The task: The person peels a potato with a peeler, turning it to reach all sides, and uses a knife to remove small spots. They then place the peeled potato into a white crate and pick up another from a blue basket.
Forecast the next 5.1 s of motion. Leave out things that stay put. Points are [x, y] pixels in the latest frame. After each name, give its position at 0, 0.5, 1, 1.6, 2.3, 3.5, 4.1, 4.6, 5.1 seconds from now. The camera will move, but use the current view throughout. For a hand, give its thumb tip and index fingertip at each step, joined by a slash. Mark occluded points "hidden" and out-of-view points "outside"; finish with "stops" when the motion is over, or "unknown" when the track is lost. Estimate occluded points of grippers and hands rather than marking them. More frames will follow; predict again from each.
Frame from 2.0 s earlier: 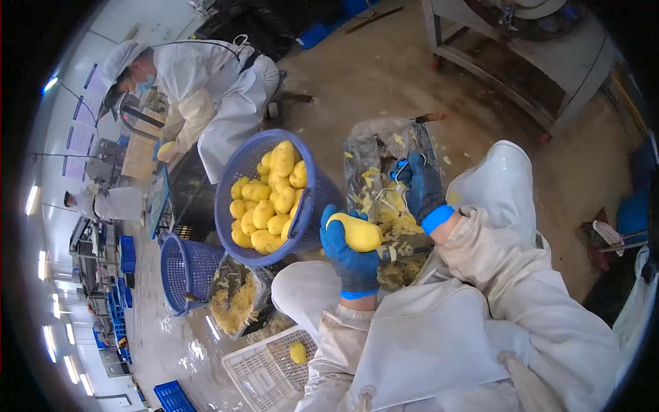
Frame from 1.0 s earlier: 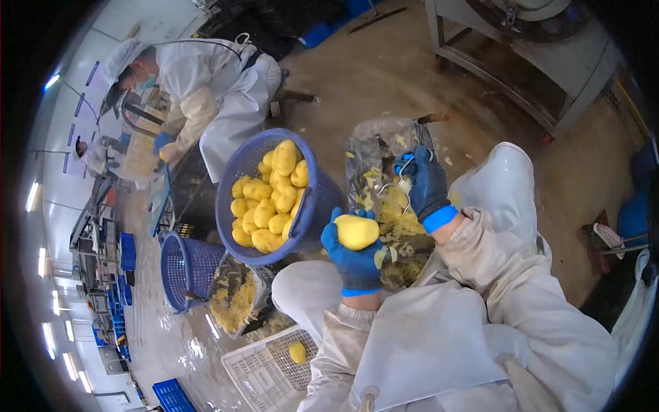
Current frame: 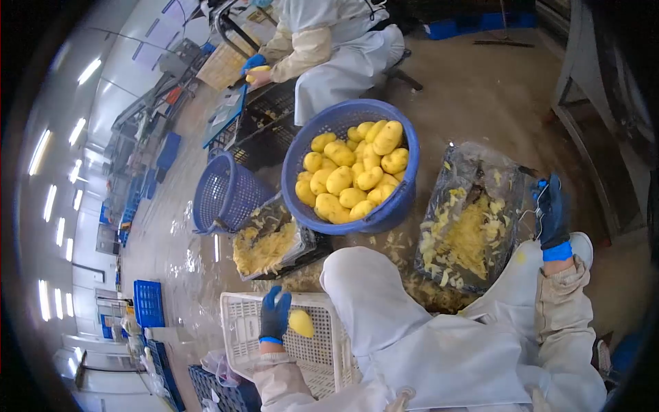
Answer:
oval yellow potato: hidden hidden [340, 178] [453, 225] [461, 271] [470, 269] [467, 268] [466, 271] [460, 270]
metal Y-shaped peeler: [535, 211] [521, 208] [536, 205] [498, 225] [472, 231] [492, 225] [481, 230] [472, 239] [480, 236]
left hand: [290, 294]/[282, 289] [356, 199]/[366, 186] [351, 204]/[359, 192] [429, 209]/[460, 201] [448, 247]/[470, 248] [477, 283]/[465, 233] [471, 277]/[458, 232] [478, 281]/[454, 234] [445, 248]/[467, 246]
right hand: [556, 178]/[545, 177] [534, 174]/[523, 182] [554, 175]/[543, 177] [518, 200]/[509, 199] [488, 199]/[480, 203] [513, 202]/[500, 206] [496, 208]/[489, 208] [490, 209]/[480, 208] [505, 209]/[492, 212]

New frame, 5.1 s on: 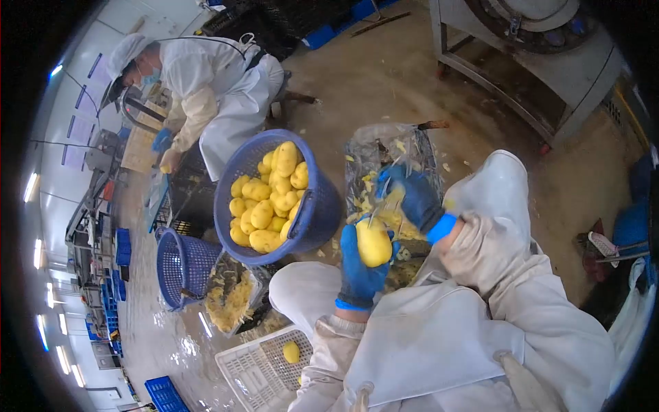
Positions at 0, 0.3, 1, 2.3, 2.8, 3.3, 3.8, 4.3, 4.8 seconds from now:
metal Y-shaped peeler: [379, 204] [379, 205] [385, 191] [376, 209] [379, 215] [375, 195] [379, 197] [384, 184] [379, 219]
left hand: [348, 229]/[372, 219] [350, 225]/[374, 217] [381, 236]/[385, 220] [353, 224]/[369, 218] [354, 217]/[375, 212] [359, 225]/[378, 215] [347, 227]/[370, 216] [351, 226]/[380, 218] [352, 223]/[377, 215]
right hand: [390, 169]/[380, 178] [393, 173]/[386, 178] [396, 162]/[385, 172] [393, 176]/[388, 180] [390, 174]/[381, 182] [392, 157]/[386, 165] [391, 164]/[379, 174] [397, 156]/[387, 168] [392, 166]/[384, 176]

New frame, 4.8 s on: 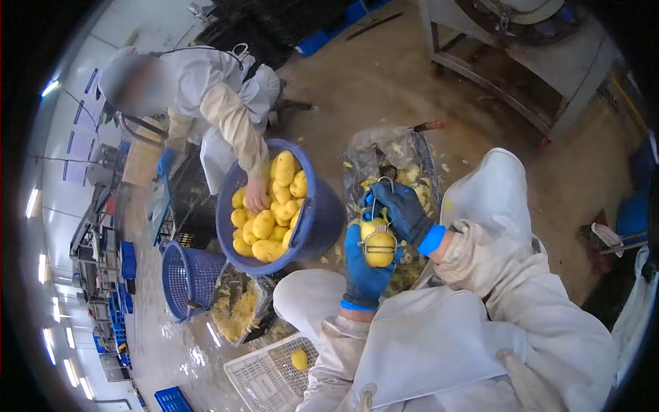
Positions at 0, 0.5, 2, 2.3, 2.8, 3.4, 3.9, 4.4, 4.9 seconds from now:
oval yellow potato: [378, 243] [373, 249] [369, 244] [371, 240] [368, 229] [379, 250] [382, 247] stops
metal Y-shaped peeler: [378, 225] [396, 186] [376, 209] [375, 227] [396, 215] [405, 184] [398, 190] [393, 200] [386, 217]
left hand: [350, 230]/[375, 221] [348, 233]/[377, 225] [350, 231]/[376, 224] [349, 229]/[375, 220] [372, 240]/[359, 222] [398, 260]/[372, 231] [400, 258]/[383, 227] [397, 253]/[381, 225] [377, 253]/[379, 228]
right hand: [388, 171]/[380, 181] [403, 157]/[392, 170] [389, 170]/[376, 182] [387, 174]/[379, 184] [407, 185]/[394, 194] [409, 163]/[400, 174] [411, 164]/[401, 174] [407, 166]/[398, 176] [403, 161]/[389, 171]

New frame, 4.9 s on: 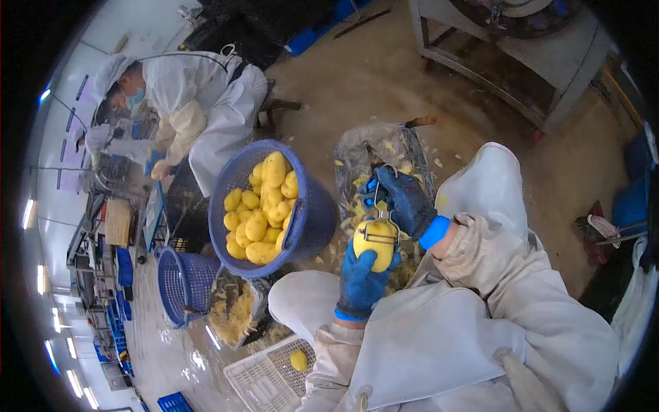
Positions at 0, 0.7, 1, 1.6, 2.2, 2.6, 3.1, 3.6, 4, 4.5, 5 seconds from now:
oval yellow potato: [374, 244] [369, 259] [367, 258] [365, 256] [233, 316] [296, 395] stops
large oblong yellow potato: hidden hidden hidden hidden [279, 240] [279, 240] [287, 228] [237, 216] [359, 235] [367, 243] [367, 246]
metal Y-shaped peeler: [379, 216] [384, 192] [373, 207] [366, 221] [413, 161] [398, 174] [400, 168] [396, 170] [355, 222] [363, 220] [385, 173]
left hand: [371, 254]/[372, 228] [351, 256]/[371, 245] [349, 255]/[373, 245] [344, 252]/[376, 244] [224, 325]/[234, 311] [251, 289]/[242, 280] [289, 232]/[288, 227] [221, 215]/[245, 192] [332, 219]/[358, 206] [339, 228]/[366, 218] [339, 232]/[368, 219]
right hand: [395, 158]/[380, 169] [387, 163]/[374, 178] [380, 171]/[367, 188] [375, 162]/[362, 182] [410, 122]/[406, 137] [392, 142]/[389, 151] [395, 139]/[390, 149] [394, 144]/[385, 144] [344, 194]/[340, 196] [359, 184]/[358, 192] [392, 141]/[385, 147]

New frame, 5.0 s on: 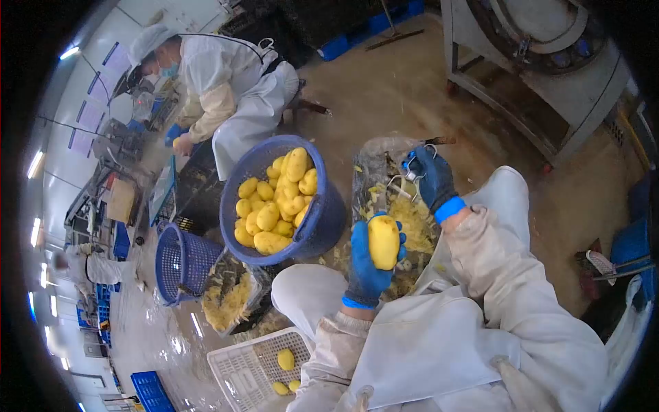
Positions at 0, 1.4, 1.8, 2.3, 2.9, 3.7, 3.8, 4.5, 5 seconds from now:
metal Y-shaped peeler: [405, 180] [390, 201] [403, 186] [404, 188] [388, 214] [408, 187] [391, 215] [405, 193] [401, 188]
left hand: [358, 226]/[386, 218] [373, 240]/[340, 212] [359, 232]/[380, 222] [355, 223]/[380, 217] [367, 222]/[383, 219] [363, 223]/[380, 219] [364, 221]/[385, 215] [357, 222]/[380, 216] [364, 218]/[390, 215]
right hand: [415, 152]/[408, 157] [402, 178]/[392, 182] [406, 168]/[394, 175] [409, 167]/[396, 177] [408, 178]/[398, 185] [413, 170]/[404, 178] [405, 173]/[394, 183] [410, 171]/[397, 179] [410, 164]/[401, 171]

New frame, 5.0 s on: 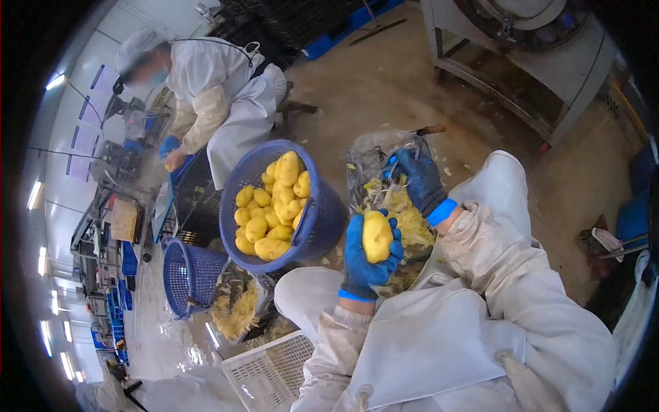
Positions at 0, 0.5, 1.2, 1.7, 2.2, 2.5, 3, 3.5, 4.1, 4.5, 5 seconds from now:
large oblong yellow potato: [377, 236] [382, 232] [379, 233] [376, 234] [374, 234] [372, 232] [346, 223] [325, 213] [332, 227] [336, 240] [342, 240]
metal Y-shaped peeler: [389, 185] [386, 190] [381, 191] [392, 180] [396, 168] [388, 175] [418, 90] [405, 141] [376, 231] [387, 230] [401, 228]
knife with wooden handle: [425, 131] [425, 131] [425, 131] [425, 131] [425, 131] [425, 131] [425, 131] [425, 130] [345, 231] [351, 241] [374, 232]
left hand: [355, 219]/[381, 213] [358, 214]/[383, 214] [386, 231]/[383, 212] [361, 218]/[382, 213] [381, 230]/[367, 209] [371, 222]/[364, 208] [323, 211]/[347, 199] [306, 206]/[327, 194] [312, 219]/[335, 205] [309, 232]/[333, 220] [341, 235]/[351, 217]
right hand: [396, 159]/[388, 167] [394, 158]/[387, 166] [393, 155]/[387, 164] [394, 152]/[387, 162] [395, 143]/[387, 152] [384, 152]/[376, 160] [416, 89]/[411, 90] [438, 135]/[438, 129] [377, 234]/[350, 221] [379, 242]/[352, 231] [387, 247]/[376, 233]

